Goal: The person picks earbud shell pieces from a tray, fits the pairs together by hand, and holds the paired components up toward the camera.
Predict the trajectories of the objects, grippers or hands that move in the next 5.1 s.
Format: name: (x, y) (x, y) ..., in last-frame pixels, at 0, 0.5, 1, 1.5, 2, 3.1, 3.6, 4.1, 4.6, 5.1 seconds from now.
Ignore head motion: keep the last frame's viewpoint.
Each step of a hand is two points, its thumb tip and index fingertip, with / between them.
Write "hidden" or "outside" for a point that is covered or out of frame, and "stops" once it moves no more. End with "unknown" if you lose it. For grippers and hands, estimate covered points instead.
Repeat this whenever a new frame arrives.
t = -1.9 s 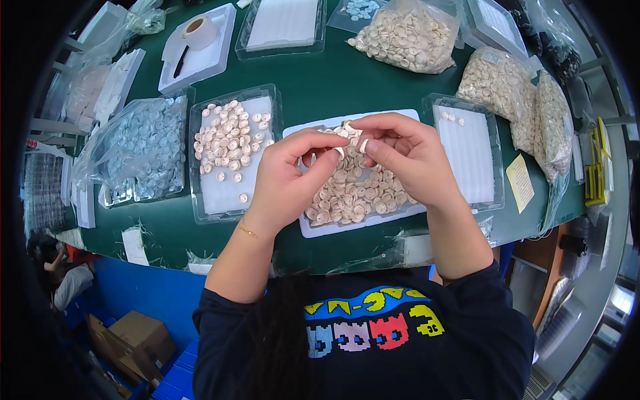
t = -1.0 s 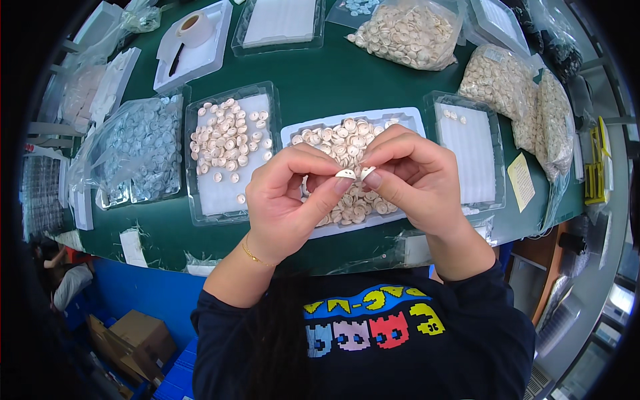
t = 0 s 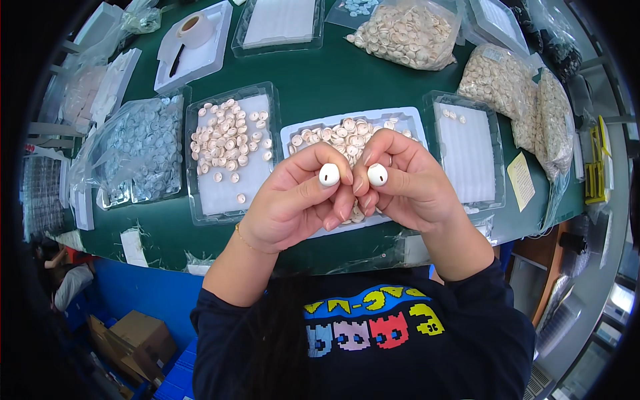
white earbud shell: (329, 175) (304, 148) hidden hidden hidden hidden hidden hidden hidden hidden
white earbud shell: (378, 175) (311, 152) hidden hidden hidden hidden hidden hidden hidden hidden
white earbud shell: hidden hidden hidden hidden hidden (351, 170) (352, 179) (347, 191) (341, 172) (332, 166)
white earbud shell: hidden hidden hidden hidden hidden (369, 168) (368, 174) (368, 191) (374, 167) (379, 164)
left hand: (329, 172)/(345, 177) (307, 157)/(328, 129) (320, 161)/(314, 156) (311, 155)/(309, 150) (317, 164)/(316, 159) (348, 177)/(350, 163) (347, 189)/(349, 170) (341, 192)/(341, 180) (335, 177)/(340, 166) (328, 164)/(350, 170)
right hand: (380, 170)/(368, 160) (372, 145)/(363, 139) (371, 160)/(373, 159) (368, 153)/(369, 149) (365, 151)/(366, 147) (373, 170)/(370, 150) (370, 178)/(372, 157) (371, 190)/(378, 175) (376, 169)/(378, 145) (384, 161)/(371, 148)

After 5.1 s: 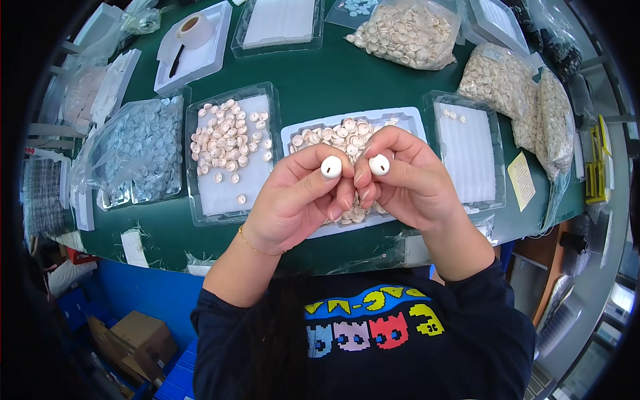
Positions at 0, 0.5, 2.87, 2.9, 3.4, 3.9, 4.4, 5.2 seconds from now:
white earbud shell: (331, 167) (345, 160) hidden hidden hidden hidden hidden hidden
white earbud shell: (379, 165) (372, 149) hidden hidden hidden hidden hidden hidden
white earbud shell: hidden hidden (346, 181) (347, 182) (346, 186) (345, 193) (337, 171) (331, 166)
white earbud shell: hidden hidden (365, 178) (365, 179) (367, 184) (369, 186) (363, 173) (378, 164)
left hand: (328, 165)/(349, 170) (338, 161)/(359, 154) (338, 185)/(333, 175) (338, 185)/(333, 175) (342, 189)/(334, 180) (341, 189)/(332, 186) (337, 182)/(328, 167) (327, 164)/(348, 169)
right hand: (383, 162)/(371, 149) (381, 143)/(372, 131) (366, 185)/(374, 164) (367, 186)/(376, 164) (369, 189)/(377, 185) (368, 190)/(376, 178) (370, 176)/(368, 160) (381, 162)/(362, 144)

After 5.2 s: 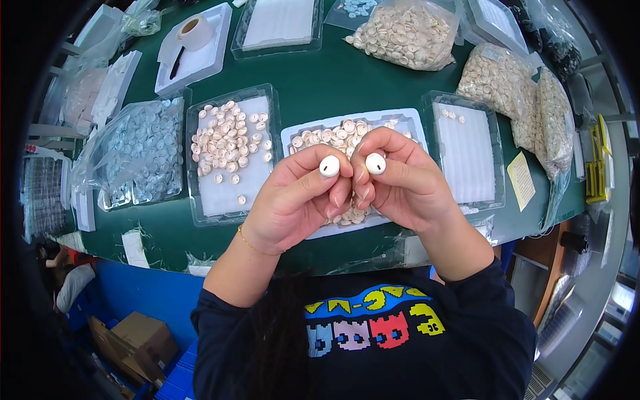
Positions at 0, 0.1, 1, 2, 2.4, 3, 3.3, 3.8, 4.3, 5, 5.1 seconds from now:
white earbud shell: hidden hidden hidden (339, 171) (342, 178) (346, 188) (341, 180) (331, 173) (327, 162) hidden hidden
white earbud shell: hidden hidden hidden (363, 171) (363, 176) (362, 188) (363, 187) (376, 179) (375, 166) hidden hidden
left hand: (326, 164)/(347, 169) (327, 162)/(348, 169) (310, 155)/(305, 150) (334, 178)/(335, 154) (340, 184)/(333, 170) (342, 189)/(334, 182) (342, 185)/(332, 172) (328, 171)/(342, 174) (324, 161)/(341, 169) (246, 119)/(249, 110) (285, 141)/(282, 137)
right hand: (379, 162)/(360, 144) (382, 154)/(366, 140) (367, 155)/(363, 155) (366, 174)/(369, 156) (369, 181)/(370, 169) (364, 193)/(372, 180) (367, 188)/(368, 173) (379, 176)/(366, 165) (379, 164)/(361, 149) (367, 165)/(362, 163) (364, 169)/(361, 167)

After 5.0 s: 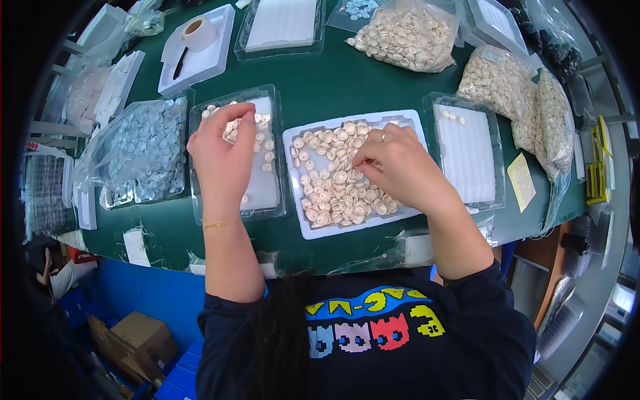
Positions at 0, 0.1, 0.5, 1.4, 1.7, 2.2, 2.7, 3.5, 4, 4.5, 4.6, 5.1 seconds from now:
white earbud shell: hidden hidden hidden (345, 169) (345, 170) (338, 168) (333, 169) (361, 205) (357, 180) (343, 161) (342, 146) (331, 138)
white earbud shell: hidden hidden hidden (361, 168) (361, 168) (369, 168) (372, 167) (369, 156) (359, 138) (356, 136) (358, 135) (369, 139)
left hand: (249, 119)/(252, 111) (287, 141)/(284, 137) (304, 157)/(300, 152) (342, 178)/(336, 166) (343, 180)/(332, 168) (335, 170)/(336, 164) (332, 164)/(346, 166) (350, 195)/(361, 184) (343, 176)/(356, 168) (337, 161)/(340, 153) (340, 149)/(342, 143) (333, 139)/(340, 141)
right hand: (368, 165)/(363, 164) (366, 169)/(362, 168) (365, 168)/(362, 167) (364, 176)/(361, 159) (363, 176)/(364, 159) (370, 165)/(366, 152) (378, 163)/(363, 155) (375, 155)/(365, 144) (367, 144)/(349, 128) (355, 141)/(340, 131) (357, 137)/(342, 127) (365, 142)/(353, 132)

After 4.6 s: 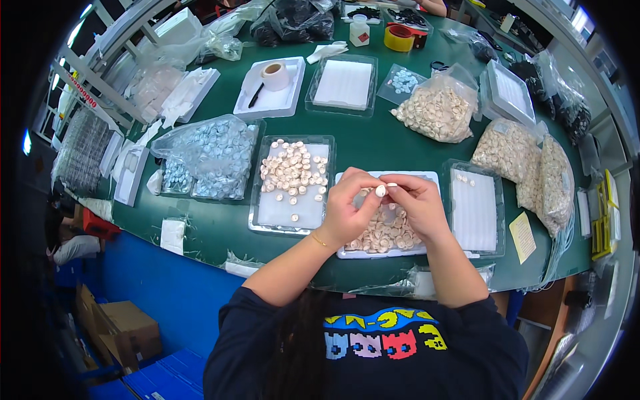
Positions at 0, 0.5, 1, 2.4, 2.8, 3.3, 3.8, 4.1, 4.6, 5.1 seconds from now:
white earbud shell: (381, 190) (374, 184) (374, 192) hidden (377, 190) (376, 206) (367, 202) hidden hidden hidden
white earbud shell: (392, 185) (399, 189) (392, 193) (388, 197) (391, 194) (395, 198) (372, 206) hidden hidden hidden
left hand: (379, 192)/(381, 188) (375, 185)/(379, 187) (371, 192)/(377, 197) (373, 189)/(380, 194) (372, 191)/(379, 186) (377, 195)/(391, 194) (369, 183)/(386, 190) (315, 148)/(322, 155) (362, 200)/(360, 195) (372, 193)/(376, 186)
right hand: (391, 187)/(381, 178) (396, 190)/(389, 182) (394, 198)/(387, 187) (396, 196)/(388, 189) (398, 194)/(390, 185) (400, 198)/(394, 192) (394, 195)/(384, 189) (407, 186)/(403, 181) (393, 205)/(386, 199) (393, 199)/(387, 193)

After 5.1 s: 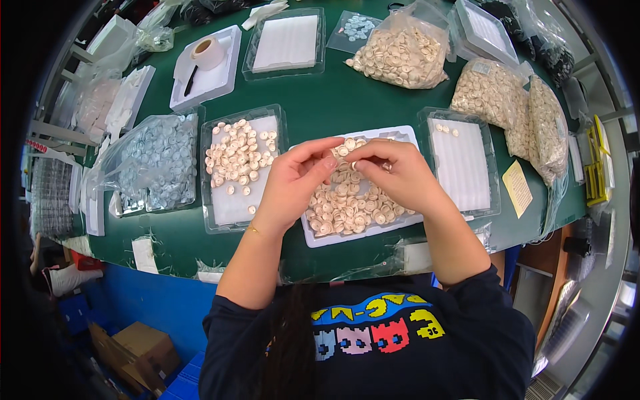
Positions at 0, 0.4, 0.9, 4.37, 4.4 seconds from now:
white earbud shell: hidden (336, 165) (342, 185) hidden hidden
white earbud shell: (355, 165) (363, 165) (360, 180) stops
left hand: (333, 163)/(336, 153) (329, 167)/(337, 159) (340, 192)/(339, 179) (335, 184)/(342, 167) (336, 185)/(343, 166)
right hand: (361, 166)/(352, 159) (368, 168)/(358, 155) (364, 184)/(357, 170) stops

